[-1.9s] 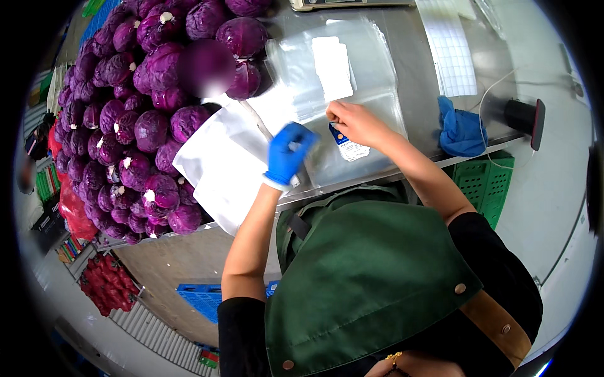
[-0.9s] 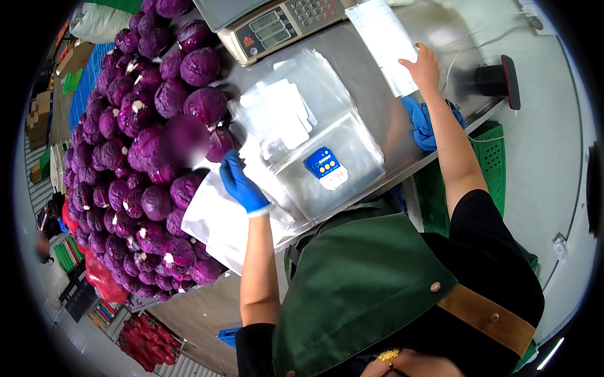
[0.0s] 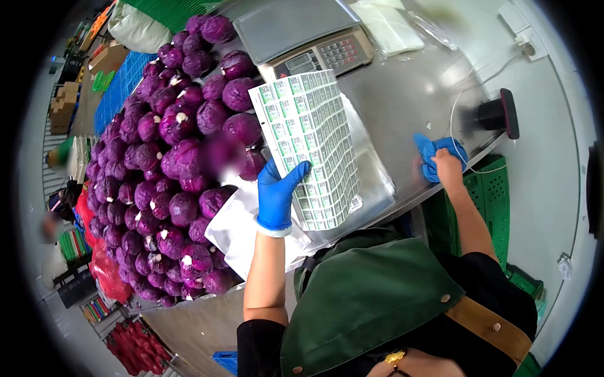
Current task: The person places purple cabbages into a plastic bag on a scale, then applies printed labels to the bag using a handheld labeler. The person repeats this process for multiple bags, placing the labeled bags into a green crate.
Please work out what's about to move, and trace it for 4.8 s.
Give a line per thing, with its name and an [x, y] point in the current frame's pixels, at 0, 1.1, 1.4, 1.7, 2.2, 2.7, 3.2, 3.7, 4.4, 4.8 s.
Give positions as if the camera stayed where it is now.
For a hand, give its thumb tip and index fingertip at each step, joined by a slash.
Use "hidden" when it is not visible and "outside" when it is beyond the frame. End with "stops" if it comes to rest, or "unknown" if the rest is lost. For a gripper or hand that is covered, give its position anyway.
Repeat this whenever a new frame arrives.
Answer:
sheet of small green-and-white stickers: [310, 149] [251, 311] [221, 323] [218, 340] [222, 319] [227, 317] [231, 305] [244, 250] [256, 246] [256, 246]
clear plastic bag with blue label: [370, 193] [370, 193] [370, 193] [370, 193] [370, 193] [370, 193] [370, 193] [370, 193] [370, 193] [344, 192]
left hand: [305, 166]/[299, 149] [269, 236]/[257, 223] [244, 241]/[238, 245] [245, 249]/[230, 233] [243, 246]/[241, 242] [258, 236]/[257, 229] [241, 239]/[246, 232] [208, 203]/[206, 202] [333, 221]/[331, 210] [282, 175]/[289, 174]
right hand: [434, 159]/[439, 158] [283, 229]/[279, 217] [289, 236]/[274, 223] [277, 240]/[265, 226] [288, 235]/[281, 224] [260, 234]/[253, 216] [269, 253]/[267, 252] [332, 175]/[336, 172] [342, 176]/[349, 169] [347, 184]/[349, 179]

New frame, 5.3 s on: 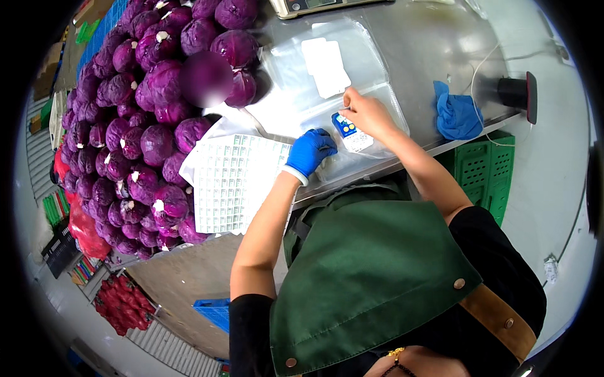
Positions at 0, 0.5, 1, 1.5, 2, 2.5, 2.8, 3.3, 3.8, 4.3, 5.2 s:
sheet of small green-and-white stickers: [239, 184] [239, 184] [239, 184] [239, 184] [239, 184] [239, 184] [239, 184] [259, 190] [263, 189] [266, 190] [271, 194]
clear plastic bag with blue label: hidden hidden hidden [351, 133] [353, 131] [355, 130] [327, 68] hidden hidden hidden hidden
left hand: [336, 153]/[332, 147] [323, 138]/[321, 131] [292, 109]/[297, 108] [331, 156]/[330, 150] [328, 142]/[326, 139] [330, 137]/[332, 135] [235, 98]/[234, 89] [238, 153]/[233, 139] [252, 158]/[244, 159] [252, 160]/[248, 155] [257, 160]/[256, 155]
right hand: [346, 110]/[348, 104] [341, 119]/[342, 109] [357, 99]/[358, 98] [343, 110]/[342, 97] [347, 100]/[351, 87] [349, 99]/[350, 91] [312, 131]/[310, 115] [258, 150]/[256, 144] [275, 150]/[269, 138] [284, 152]/[277, 141] [269, 157]/[270, 149]

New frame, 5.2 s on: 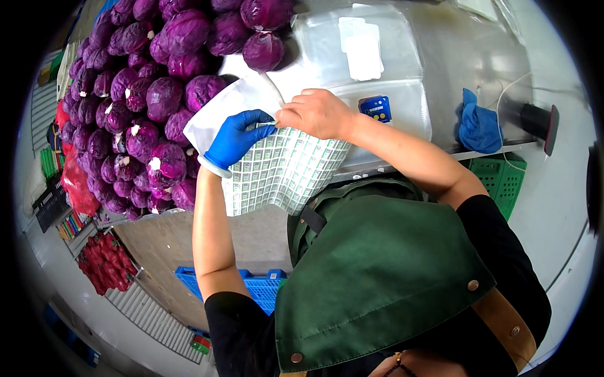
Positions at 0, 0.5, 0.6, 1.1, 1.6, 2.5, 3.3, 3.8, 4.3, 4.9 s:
sheet of small green-and-white stickers: [281, 168] [267, 164] [270, 162] [252, 152] stops
clear plastic bag with blue label: hidden hidden hidden hidden hidden [373, 118] [362, 56] hidden hidden hidden
clear plastic bag with blue label: hidden hidden hidden hidden hidden hidden [373, 122] [371, 123] [373, 120] [362, 59]
left hand: [271, 130]/[270, 125] [254, 112]/[255, 99] [280, 103]/[280, 91] [354, 140]/[352, 132] [339, 106]/[337, 103] [323, 82]/[326, 84] [337, 103]/[340, 88] [351, 146]/[351, 137] [352, 141]/[351, 133] [354, 132]/[351, 122]
right hand: [285, 128]/[287, 120] [339, 128]/[341, 111] [368, 111]/[370, 111] [377, 103]/[384, 101] [370, 106]/[372, 104] [391, 111]/[394, 99] [362, 107]/[363, 96] [367, 101]/[370, 90] [382, 96]/[389, 93] [366, 108]/[366, 98]

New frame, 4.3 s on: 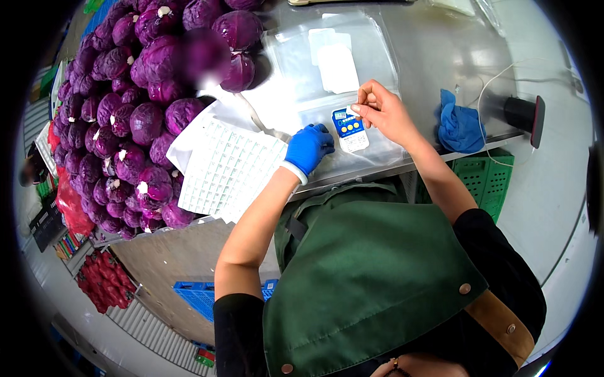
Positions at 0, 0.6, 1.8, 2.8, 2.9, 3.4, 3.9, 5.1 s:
sheet of small green-and-white stickers: [231, 170] [231, 170] [262, 180] [269, 184] [269, 184] [269, 187] [232, 174] [232, 174]
clear plastic bag with blue label: [350, 129] [334, 69] hidden hidden hidden hidden hidden hidden
left hand: [331, 152]/[329, 144] [331, 144]/[327, 134] [263, 145]/[266, 133] [279, 144]/[276, 139] [280, 143]/[277, 139] [276, 144]/[277, 142] [319, 150]/[320, 142] [329, 149]/[328, 143]
right hand: [353, 107]/[361, 103] [342, 119]/[341, 109] [303, 155]/[303, 140] [301, 150]/[302, 138] [300, 149]/[302, 138] [303, 159]/[298, 154] [338, 118]/[341, 119] [355, 106]/[361, 98]

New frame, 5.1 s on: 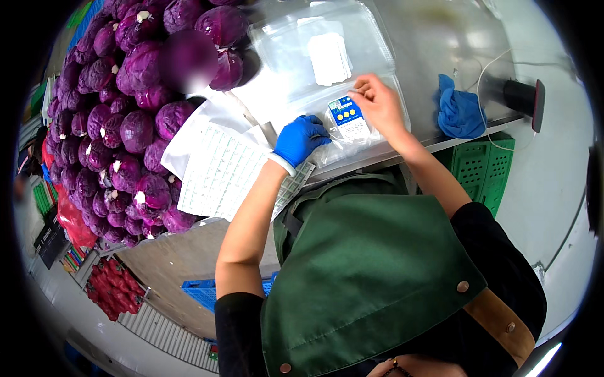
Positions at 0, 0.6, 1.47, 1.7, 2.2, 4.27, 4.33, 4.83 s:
sheet of small green-and-white stickers: [228, 175] [228, 175] [247, 182] [256, 186] [233, 171] outside outside outside
white backing paper: [193, 130] [193, 130] [193, 130] [193, 130] [193, 130] [193, 130] [193, 130] [200, 207]
clear plastic bag with blue label: [348, 119] [347, 118] [328, 59] hidden hidden hidden hidden hidden
clear plastic bag with blue label: hidden hidden [350, 118] [350, 118] [350, 121] [324, 58] stops
left hand: [326, 142]/[325, 135] [327, 139]/[326, 130] [282, 155]/[282, 149] [286, 146]/[286, 139] [331, 144]/[331, 134] [221, 207]/[213, 207] [227, 202]/[215, 202] [245, 202]/[250, 182]
right hand: [350, 96]/[356, 87] [361, 119]/[366, 116] [296, 159]/[296, 152] [314, 137]/[317, 132] [347, 99]/[354, 93] outside [497, 4]/[494, 4] [292, 180]/[272, 130]

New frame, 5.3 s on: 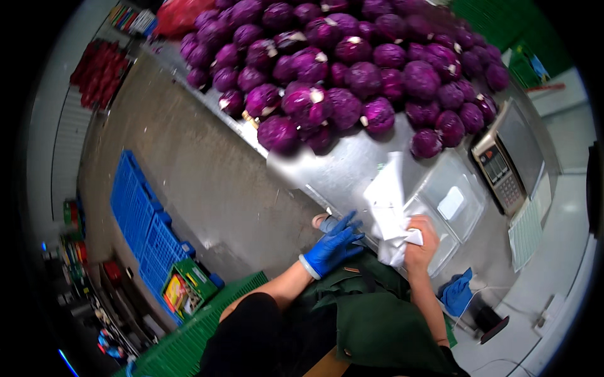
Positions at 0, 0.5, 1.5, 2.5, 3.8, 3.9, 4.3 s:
white backing paper: [392, 212] [338, 230] [280, 255] hidden hidden hidden hidden
left hand: [348, 230]/[359, 220] [346, 220]/[356, 209] [280, 245]/[285, 239] [198, 314]/[200, 311] outside outside outside
right hand: [395, 238]/[396, 232] [352, 272]/[349, 254] [304, 259]/[302, 252] [240, 244]/[239, 243] [168, 359]/[152, 355] [164, 353]/[153, 347] [159, 355]/[146, 353]

